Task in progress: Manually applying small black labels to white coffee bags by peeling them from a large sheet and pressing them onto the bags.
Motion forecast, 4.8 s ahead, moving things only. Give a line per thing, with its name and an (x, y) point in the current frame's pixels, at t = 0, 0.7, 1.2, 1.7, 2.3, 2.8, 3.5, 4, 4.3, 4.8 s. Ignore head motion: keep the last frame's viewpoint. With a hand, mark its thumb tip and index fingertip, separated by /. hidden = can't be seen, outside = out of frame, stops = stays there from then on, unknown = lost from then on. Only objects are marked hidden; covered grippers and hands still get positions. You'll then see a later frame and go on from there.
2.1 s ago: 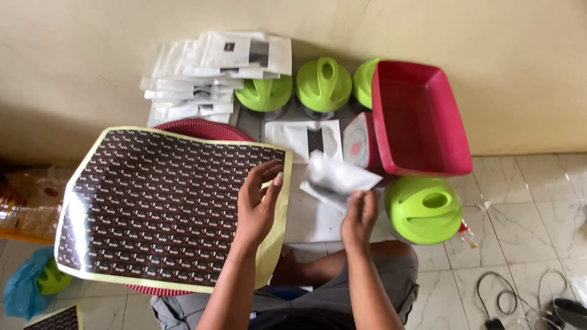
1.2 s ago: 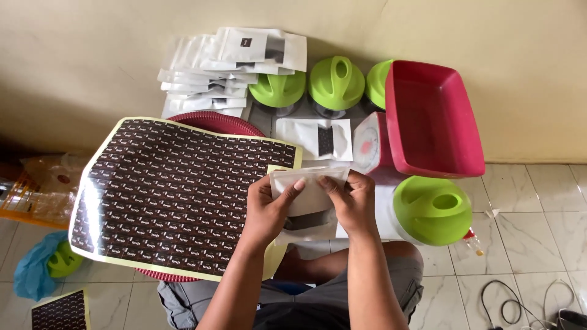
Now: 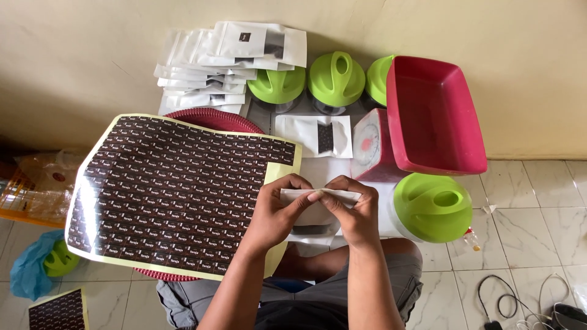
white coffee bag with window: (315, 215) (315, 199) (315, 200) (326, 199) (323, 202) (323, 206) (326, 208) (321, 209) (322, 210) (323, 203)
left hand: (318, 196)/(313, 200) (306, 184)/(299, 187) (294, 181)/(291, 183) (299, 184)/(295, 186) (306, 189)/(299, 187) (313, 193)/(307, 193) (318, 194)/(319, 191) (318, 192)/(317, 193) (322, 196)/(318, 196) (312, 191)/(306, 192)
right hand: (317, 191)/(321, 197) (339, 180)/(341, 180) (350, 184)/(351, 188) (360, 181)/(360, 184) (353, 185)/(351, 188) (334, 191)/(335, 196) (330, 191)/(331, 198) (317, 194)/(320, 198) (320, 192)/(322, 198) (331, 191)/(333, 194)

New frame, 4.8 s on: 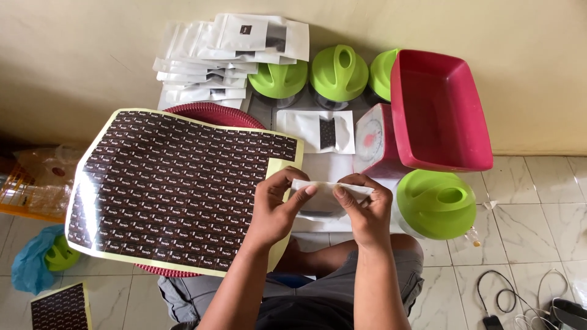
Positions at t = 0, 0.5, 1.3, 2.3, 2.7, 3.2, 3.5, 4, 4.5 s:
left hand: (315, 188)/(309, 190) (306, 183)/(300, 184) (294, 179)/(288, 180) (318, 189)/(311, 190) (322, 191)/(317, 194) (324, 192)/(319, 192) (325, 194)/(321, 194) (327, 197)/(323, 196) (320, 188)/(313, 187)
right hand: (334, 188)/(336, 191) (343, 184)/(346, 182) (352, 183)/(354, 186) (335, 190)/(337, 193) (333, 191)/(334, 196) (325, 190)/(326, 195) (326, 193)/(328, 196) (328, 190)/(328, 197) (341, 186)/(342, 191)

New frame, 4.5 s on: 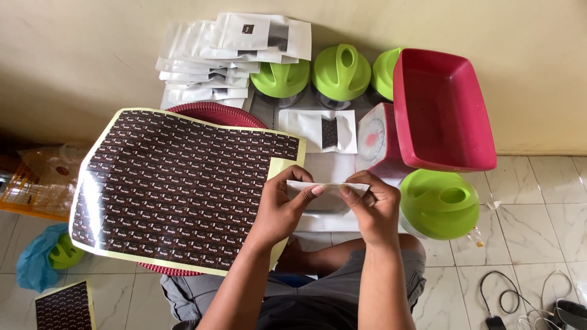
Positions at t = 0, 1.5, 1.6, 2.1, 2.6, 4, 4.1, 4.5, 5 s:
white coffee bag with window: (327, 201) (329, 185) (337, 178) (330, 170) (324, 163) (339, 164) (343, 164) (340, 184) (332, 186)
left hand: (321, 188)/(314, 187) (301, 178)/(296, 169) (320, 193)/(310, 172) (327, 189)/(317, 178) (331, 190)/(322, 182) (328, 187)/(318, 173) (317, 182)/(306, 167) (281, 161)/(277, 159) (271, 159)/(268, 159)
right hand: (342, 186)/(342, 190) (325, 196)/(327, 191) (333, 191)/(336, 186) (324, 196)/(327, 194) (329, 187)/(331, 187) (333, 180)/(341, 179) (339, 182)/(348, 179) (341, 193)/(356, 184) (322, 185)/(330, 171)

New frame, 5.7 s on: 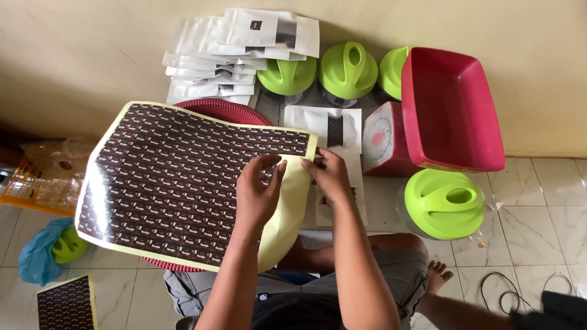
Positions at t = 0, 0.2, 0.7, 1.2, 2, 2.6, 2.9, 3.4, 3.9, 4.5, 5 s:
left hand: (285, 165)/(279, 159) (293, 168)/(292, 158) (301, 170)/(296, 158) (293, 166)/(288, 161) (286, 163)/(284, 161) (283, 163)/(281, 165) (284, 164)/(282, 167) (282, 162)/(282, 164) (278, 160)/(279, 162) (258, 154)/(263, 155) (267, 151)/(267, 153)
right hand: (299, 160)/(309, 149) (299, 159)/(296, 162) (308, 164)/(303, 166) (296, 168)/(290, 169) (291, 169)/(283, 165) (295, 173)/(303, 146) (298, 173)/(290, 151) (296, 174)/(290, 152) (297, 174)/(290, 154) (300, 174)/(302, 150) (306, 162)/(306, 154)

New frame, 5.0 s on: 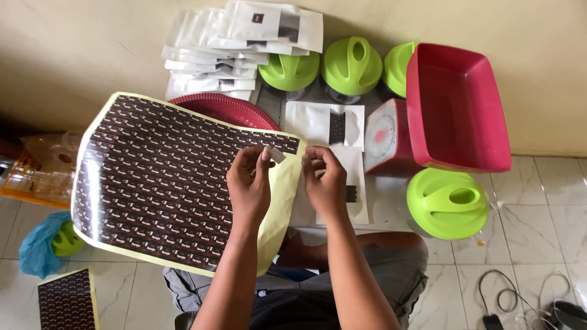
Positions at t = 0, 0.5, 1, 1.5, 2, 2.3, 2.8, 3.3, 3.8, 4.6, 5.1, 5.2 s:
white coffee bag with window: (343, 185) (343, 185) (343, 185) (343, 185) (343, 185) (343, 185) (345, 183) (343, 178) (343, 169) (344, 174) stops
small black label: (276, 155) (309, 185) (313, 192) (318, 189) (321, 183) (340, 170) (354, 176) (359, 175) (372, 180) (363, 178) (357, 180) (357, 181)
left hand: (267, 149)/(268, 150) (307, 176)/(315, 158) (312, 183)/(326, 163) (317, 180)/(331, 164) (314, 175)/(326, 162) (322, 173)/(316, 163) (349, 189)/(325, 176) (346, 184)/(330, 166) (345, 185)/(297, 141) (343, 186)/(307, 141) stops
right hand: (307, 160)/(307, 151) (317, 180)/(313, 164) (322, 186)/(319, 182) (324, 185)/(323, 175) (326, 177)/(326, 180) (348, 176)/(348, 173) (354, 189)/(362, 179) (362, 186)/(366, 179) (379, 190)/(379, 186) (368, 185)/(372, 184) (365, 189)/(367, 186) (362, 191)/(365, 187)

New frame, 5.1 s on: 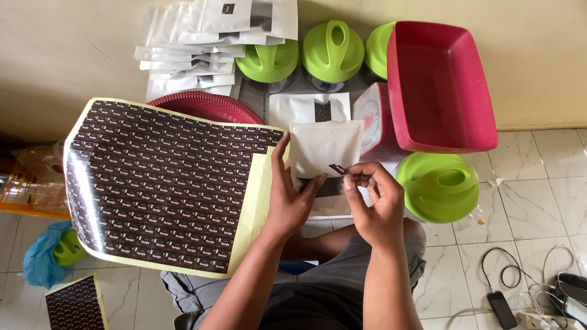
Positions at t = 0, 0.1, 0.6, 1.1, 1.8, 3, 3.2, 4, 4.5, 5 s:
small black label: (338, 170) (338, 170) (339, 169) (335, 168) (332, 164) (328, 167) (328, 167) (326, 164) (329, 169) (323, 172)
left hand: (325, 179)/(287, 134) (326, 179)/(287, 135) (326, 180)/(288, 135) (329, 181)/(293, 135) (328, 180)/(290, 134) (324, 177)/(299, 143) (322, 176)/(298, 143) (313, 169)/(294, 139) (313, 171)/(300, 141) (321, 169)/(303, 151)
right hand: (346, 179)/(348, 175) (343, 181)/(346, 176) (343, 176)/(349, 166) (344, 172)/(344, 168) (341, 166)/(352, 163) (337, 169)/(345, 174) (337, 170)/(345, 175) (332, 168)/(381, 146) (335, 166)/(362, 153) (330, 171)/(350, 152)

